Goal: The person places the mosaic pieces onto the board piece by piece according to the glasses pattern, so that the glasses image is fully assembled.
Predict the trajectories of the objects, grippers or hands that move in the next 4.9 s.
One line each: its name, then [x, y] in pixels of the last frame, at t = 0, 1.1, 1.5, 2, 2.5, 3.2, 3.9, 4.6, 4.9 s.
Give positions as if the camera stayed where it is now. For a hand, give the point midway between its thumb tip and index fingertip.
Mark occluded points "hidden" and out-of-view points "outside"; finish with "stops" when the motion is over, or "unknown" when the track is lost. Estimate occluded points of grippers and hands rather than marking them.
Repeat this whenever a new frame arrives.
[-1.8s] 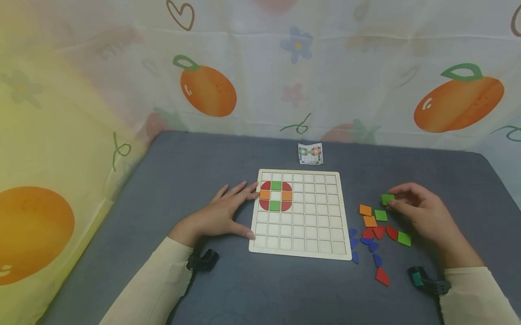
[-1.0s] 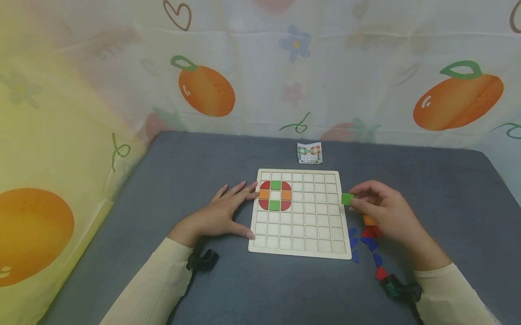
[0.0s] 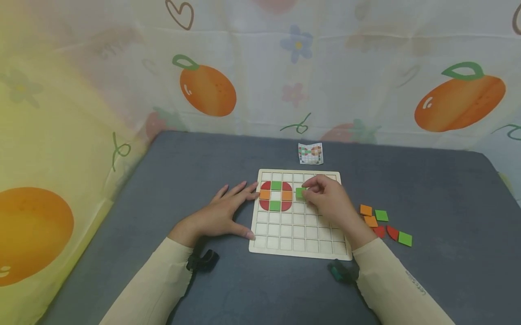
green square tile: [382, 216] [382, 216] [382, 216] [382, 216] [382, 216] [384, 212] [376, 202] [327, 198] [314, 195]
right hand: [298, 190] [298, 183] [317, 173] [368, 182] [389, 191] [371, 209] [368, 200] [323, 194] [310, 192]

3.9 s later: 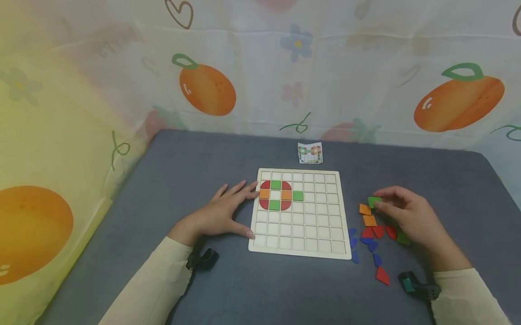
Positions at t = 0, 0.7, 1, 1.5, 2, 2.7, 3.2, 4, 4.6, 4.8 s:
green square tile: [374, 201] [326, 198] [313, 195] [309, 196] stops
green square tile: [403, 238] [403, 238] [403, 238] [403, 238] [403, 238] [403, 238] [403, 238] [403, 236] [409, 227] [406, 221]
right hand: [367, 200] [323, 194] [310, 191] [306, 190] [308, 186] [361, 182] [387, 195] [389, 225] [395, 214] [393, 212]

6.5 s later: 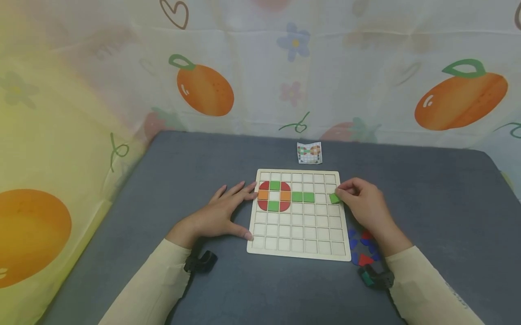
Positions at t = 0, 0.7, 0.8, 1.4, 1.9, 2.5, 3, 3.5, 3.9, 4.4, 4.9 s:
orange square tile: [365, 210] [365, 210] [365, 210] [365, 210] [363, 209] [360, 203] [348, 190] [331, 182] [323, 186] stops
right hand: [331, 190] [331, 189] [334, 189] [350, 194] [353, 205] [348, 198] [342, 185] [325, 177] [318, 182] [318, 179] [325, 172]

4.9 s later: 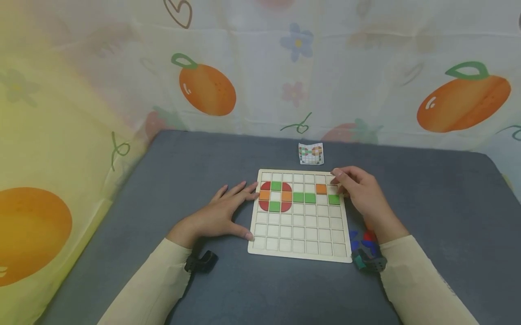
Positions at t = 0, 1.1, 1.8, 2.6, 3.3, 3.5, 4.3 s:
orange square tile: [371, 223] [371, 223] [371, 224] [371, 221] [374, 215] [369, 212] [333, 210]
right hand: [327, 173] [365, 187] [360, 216] [361, 218] [364, 210] [360, 210] [326, 206]

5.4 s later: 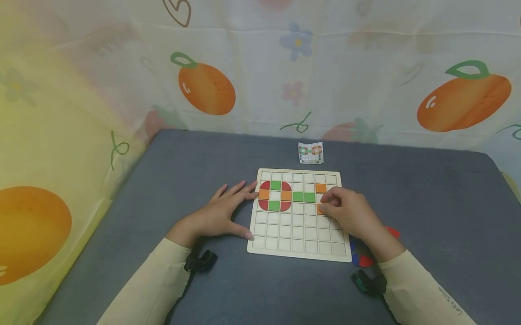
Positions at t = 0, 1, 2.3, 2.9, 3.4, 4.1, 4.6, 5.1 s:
red quarter-circle tile: [368, 235] [368, 235] [369, 236] [377, 234] [374, 223] [350, 209] [326, 190] [310, 186]
right hand: [314, 204] [330, 184] [362, 236] [369, 235] [364, 223] [343, 204] [321, 188] [307, 183]

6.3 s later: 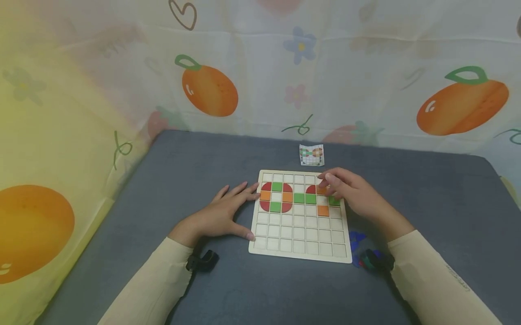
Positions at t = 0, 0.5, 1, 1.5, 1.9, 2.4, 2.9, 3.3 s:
red quarter-circle tile: [391, 231] [391, 231] [391, 231] [395, 229] [401, 219] [400, 216] [383, 215] [358, 197]
right hand: [317, 178] [361, 186] [395, 203] [384, 224] [388, 217] [387, 211] [373, 206] [349, 195]

